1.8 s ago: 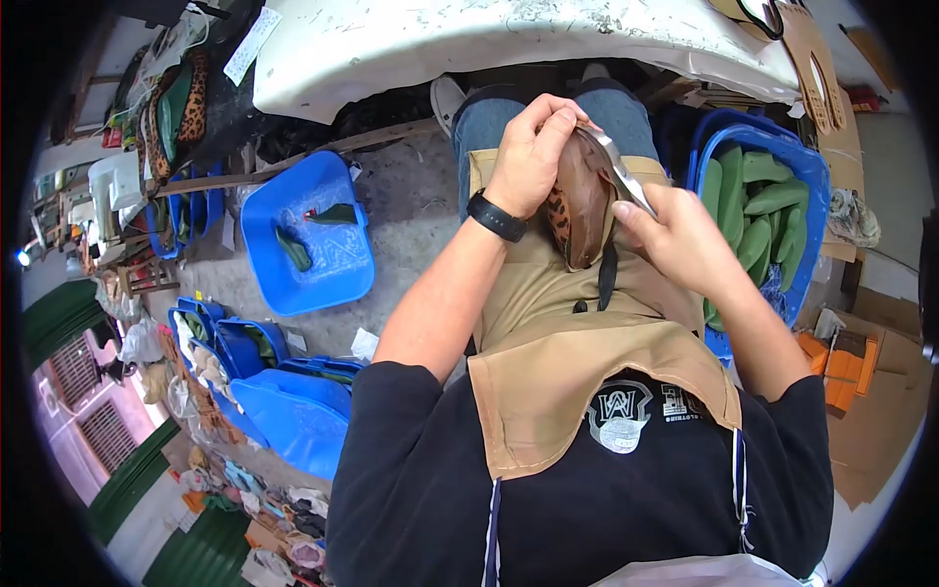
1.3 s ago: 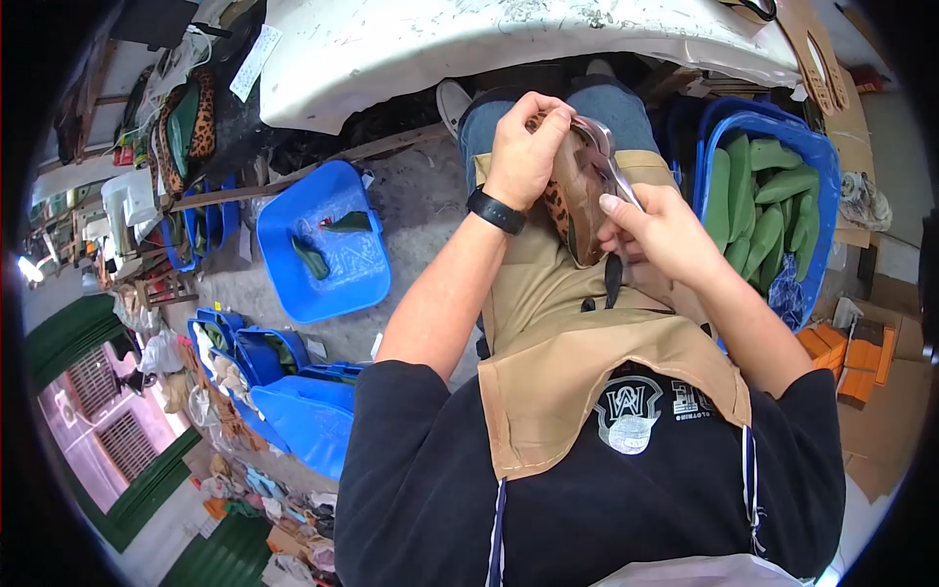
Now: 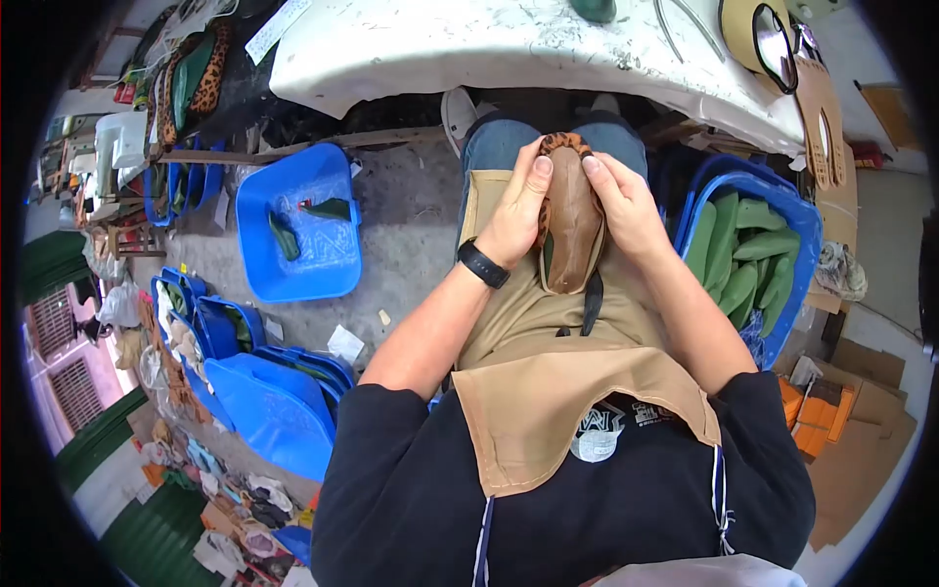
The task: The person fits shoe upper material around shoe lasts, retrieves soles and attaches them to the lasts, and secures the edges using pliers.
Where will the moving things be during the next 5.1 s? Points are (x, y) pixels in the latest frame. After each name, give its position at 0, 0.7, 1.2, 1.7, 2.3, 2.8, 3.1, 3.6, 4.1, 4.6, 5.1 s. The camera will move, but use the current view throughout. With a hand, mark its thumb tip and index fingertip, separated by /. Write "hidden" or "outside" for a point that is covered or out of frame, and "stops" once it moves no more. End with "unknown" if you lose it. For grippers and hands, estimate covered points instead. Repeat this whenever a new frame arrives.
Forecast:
leopard-print shoe on a green last: (569, 210) (620, 114) (558, 201) (583, 272) (582, 258) (570, 202) (566, 204) (569, 204) (575, 206) (574, 204) (523, 9)
metal lasting pliers: (675, 18) (675, 18) (675, 18) (675, 18) (675, 18) (668, 7) (673, 84) (599, 121) (595, 131) (608, 122) (699, 37)
left hand: (552, 171)/(561, 145) (585, 158)/(559, 87) (568, 184)/(540, 114) (566, 312)/(580, 224) (576, 281)/(591, 191) (575, 156)/(581, 118) (573, 150)/(580, 116) (579, 153)/(585, 121) (586, 159)/(593, 126) (583, 149)/(592, 116) outside
right hand: (594, 169)/(570, 173) (618, 147)/(610, 102) (563, 232)/(569, 171) (571, 300)/(582, 221) (584, 306)/(583, 199) (665, 31)/(683, 16) (685, 101)/(673, 85) (627, 159)/(597, 117) (626, 162)/(601, 123) (626, 156)/(614, 112) (686, 74)/(670, 64)

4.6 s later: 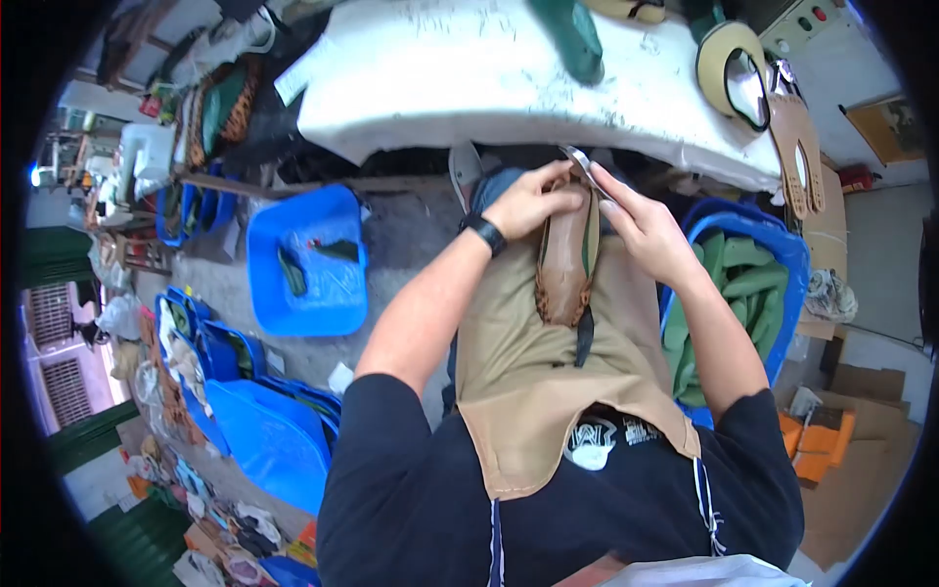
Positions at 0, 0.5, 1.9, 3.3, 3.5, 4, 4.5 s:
leopard-print shoe on a green last: (566, 249) (523, 75) (528, 73) (538, 64) (542, 66) (541, 73) (540, 76)
metal lasting pliers: (593, 176) (663, 97) (548, 119) (570, 103) (579, 100) (576, 118) (574, 121)
left hand: (574, 200)/(582, 170) (567, 63)/(584, 42) (569, 60)/(532, 53) (514, 72)/(536, 32) (512, 78)/(538, 40) (510, 91)/(534, 49) (504, 94)/(531, 56)
right hand: (610, 205)/(600, 166) (659, 129)/(647, 121) (566, 157)/(582, 164) (566, 124)/(559, 148) (578, 122)/(575, 150) (576, 145)/(584, 167) (571, 144)/(589, 165)

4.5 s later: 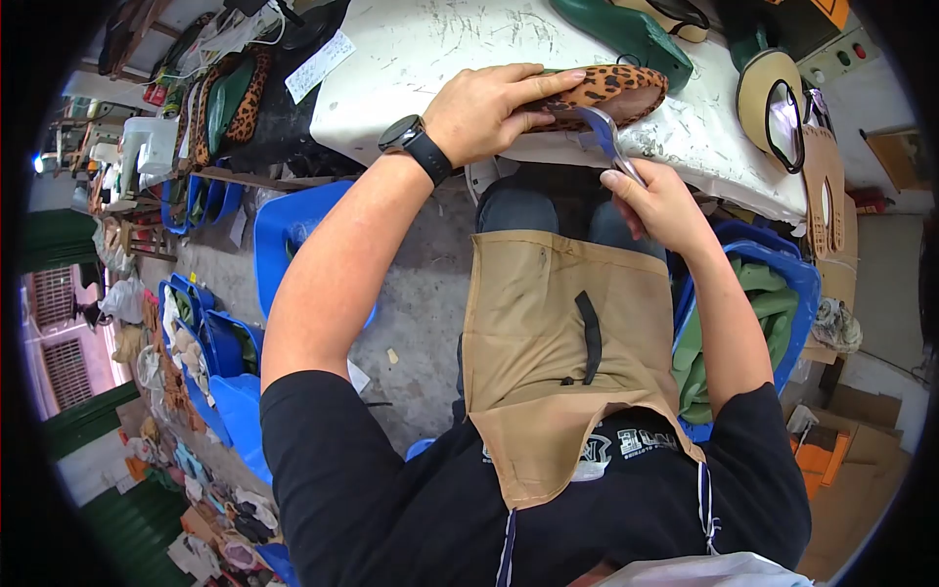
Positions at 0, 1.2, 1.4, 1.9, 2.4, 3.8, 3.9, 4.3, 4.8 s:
leopard-print shoe on a green last: (582, 100) (570, 93) (571, 88) (592, 100) (599, 201) (598, 205) (596, 208) (600, 222) (572, 293)
metal lasting pliers: (615, 153) (620, 98) (677, 74) (684, 77) (674, 123) (686, 127) (636, 168) (662, 182) (624, 221)
left hand: (542, 115)/(574, 76) (588, 79)/(579, 59) (591, 74)/(578, 59) (618, 131)/(574, 94) (614, 197)/(583, 187) (611, 197)/(583, 184) (613, 196)/(589, 181) (619, 203)/(608, 188) (588, 245)/(587, 232)
right hand: (609, 177)/(625, 200) (664, 90)/(647, 133) (665, 73)/(658, 120) (676, 101)/(668, 133) (670, 179)/(656, 134) (677, 173)/(676, 125) (688, 172)/(689, 121) (649, 215)/(658, 175) (637, 259)/(625, 212)

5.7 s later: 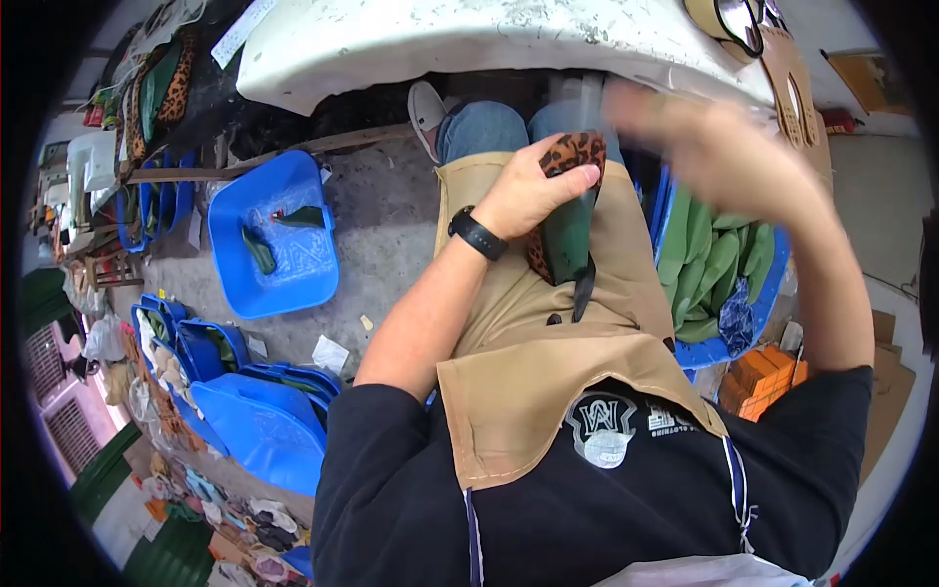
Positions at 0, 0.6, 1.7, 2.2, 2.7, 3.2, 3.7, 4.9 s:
leopard-print shoe on a green last: (566, 205) (578, 225) (555, 215) (566, 256) (544, 207) (520, 194) stops
metal lasting pliers: (616, 112) (623, 154) (613, 115) (576, 132) (555, 136) (596, 147) (553, 168) (586, 94)
left hand: (592, 173)/(594, 158) (617, 182)/(616, 166) (521, 124)/(539, 133) (469, 159)/(520, 154) (514, 106)/(543, 155) (512, 88)/(532, 119) (507, 100)/(519, 125) (482, 107)/(507, 115)
right hand: (715, 126)/(644, 56) (717, 152)/(649, 111) (612, 173)/(605, 117) (562, 164)/(563, 139) (557, 185)/(553, 160) (602, 186)/(593, 179) (564, 193)/(565, 222) (580, 133)/(592, 158)

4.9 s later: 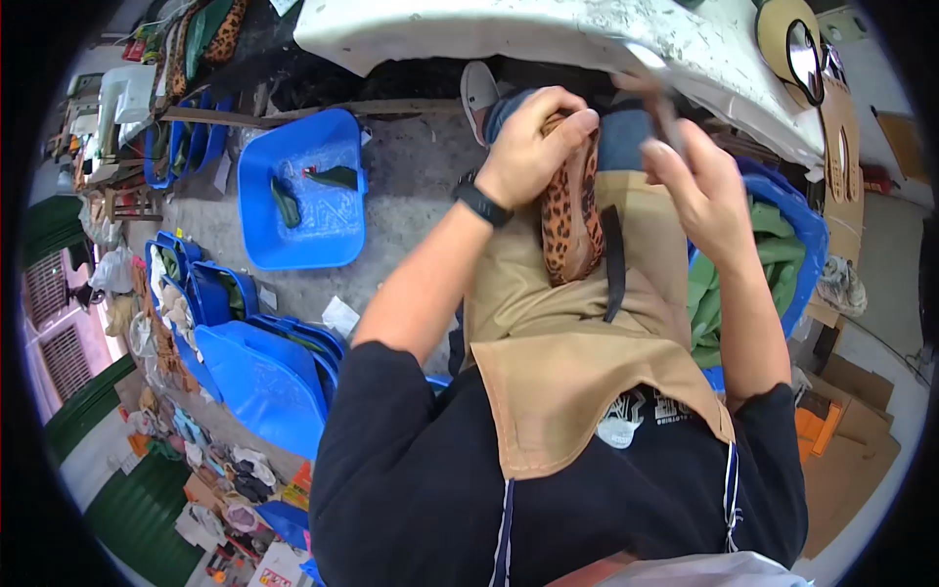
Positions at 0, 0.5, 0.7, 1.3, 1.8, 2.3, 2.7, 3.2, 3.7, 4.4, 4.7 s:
leopard-print shoe on a green last: (571, 198) (548, 163) (550, 163) (553, 168) (546, 161) (551, 161) (552, 159) (574, 200) (568, 197) (586, 131) (623, 98)
metal lasting pliers: (660, 110) (569, 168) (568, 166) (571, 179) (596, 129) (623, 133) (607, 157) (607, 142) (641, 132) (713, 115) (724, 88)
left hand: (555, 100)/(575, 113) (499, 135)/(517, 130) (508, 137)/(522, 131) (516, 135)/(523, 134) (485, 117)/(520, 128) (474, 112)/(513, 127) (480, 89)/(518, 115) (562, 95)/(583, 127) (561, 96)/(582, 126) (608, 157)/(589, 114) (648, 103)/(616, 76)
right hand: (649, 148)/(654, 174) (577, 209)/(595, 223) (572, 210)/(588, 225) (584, 220)/(597, 233) (579, 161)/(578, 195) (585, 166)/(584, 203) (616, 169)/(621, 209) (616, 169)/(636, 193) (616, 179)/(631, 209) (702, 145)/(692, 169) (721, 130)/(708, 103)

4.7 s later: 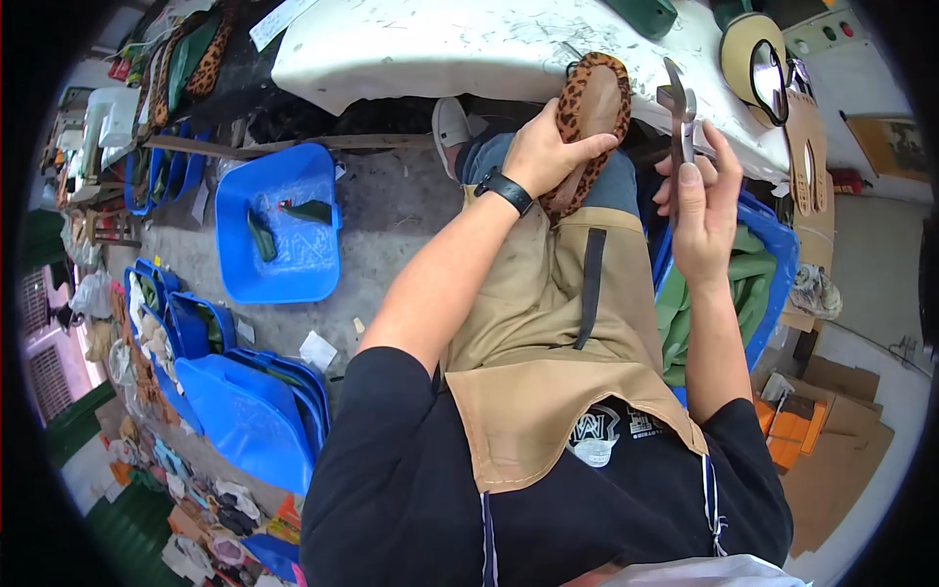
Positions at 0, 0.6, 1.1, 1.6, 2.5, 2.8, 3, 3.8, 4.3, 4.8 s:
leopard-print shoe on a green last: (587, 136) (586, 132) (577, 236) (583, 251) (589, 249) (587, 251) (572, 241) (534, 126) (531, 91) (566, 134)
metal lasting pliers: (681, 129) (648, 29) (613, 160) (650, 154) (658, 193) (648, 201) (671, 87) (642, 59) stops
left hand: (611, 141)/(581, 114) (609, 140)/(585, 119) (576, 154)/(581, 183) (615, 213)/(617, 210) (616, 231)/(625, 202) (606, 217)/(615, 196) (573, 181)/(599, 186) (491, 108)/(490, 50) (551, 141)/(493, 29) (587, 166)/(529, 107)
right hand: (680, 166)/(668, 140) (642, 98)/(629, 43) (608, 188)/(602, 163) (669, 199)/(642, 137) (726, 215)/(668, 161) (727, 192)/(684, 126) (692, 137)/(668, 88) (590, 119)/(503, 152) (567, 79)/(498, 81) (592, 157)/(595, 132)

